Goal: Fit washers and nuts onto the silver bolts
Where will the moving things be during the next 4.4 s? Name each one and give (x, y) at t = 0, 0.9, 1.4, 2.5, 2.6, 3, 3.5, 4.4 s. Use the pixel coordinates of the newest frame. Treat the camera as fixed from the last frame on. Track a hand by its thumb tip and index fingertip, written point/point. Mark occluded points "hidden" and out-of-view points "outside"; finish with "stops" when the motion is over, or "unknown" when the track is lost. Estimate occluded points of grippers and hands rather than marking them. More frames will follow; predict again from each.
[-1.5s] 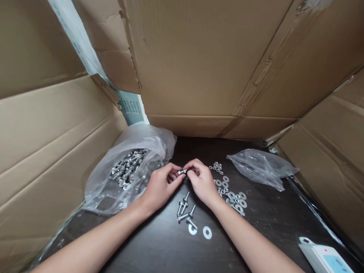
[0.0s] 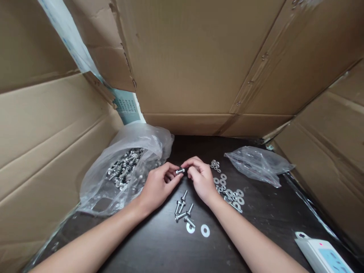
right hand: (189, 171)/(182, 170) (188, 171)/(183, 174) (186, 170)/(187, 178) (187, 170)/(184, 174) (187, 170)/(185, 174) stops

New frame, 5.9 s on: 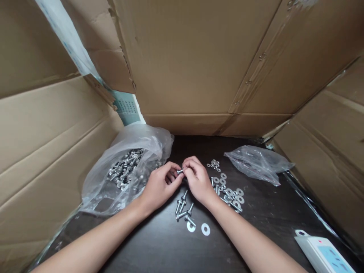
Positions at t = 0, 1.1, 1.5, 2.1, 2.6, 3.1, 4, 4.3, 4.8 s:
left hand: (181, 175)/(181, 172) (178, 177)/(169, 182) (176, 176)/(165, 186) (181, 178)/(178, 163) (179, 175)/(178, 171) (178, 173)/(178, 172) stops

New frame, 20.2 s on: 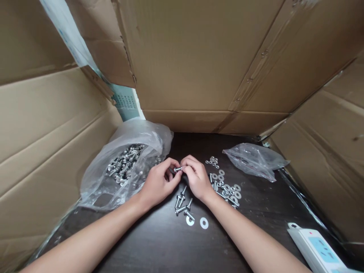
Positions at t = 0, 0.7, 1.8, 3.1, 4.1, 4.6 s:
silver bolt with nut: (178, 169) (178, 171) (192, 165) (184, 158) (184, 160) (180, 164)
left hand: (179, 172)/(180, 170) (180, 172)/(180, 171) (178, 175)/(178, 173) (177, 169)/(183, 161) (178, 170)/(185, 162) (178, 171)/(181, 162)
right hand: (183, 166)/(184, 174) (183, 166)/(183, 174) (193, 161)/(189, 168) (183, 159)/(182, 159) (182, 160)/(180, 161) (179, 167)/(181, 166)

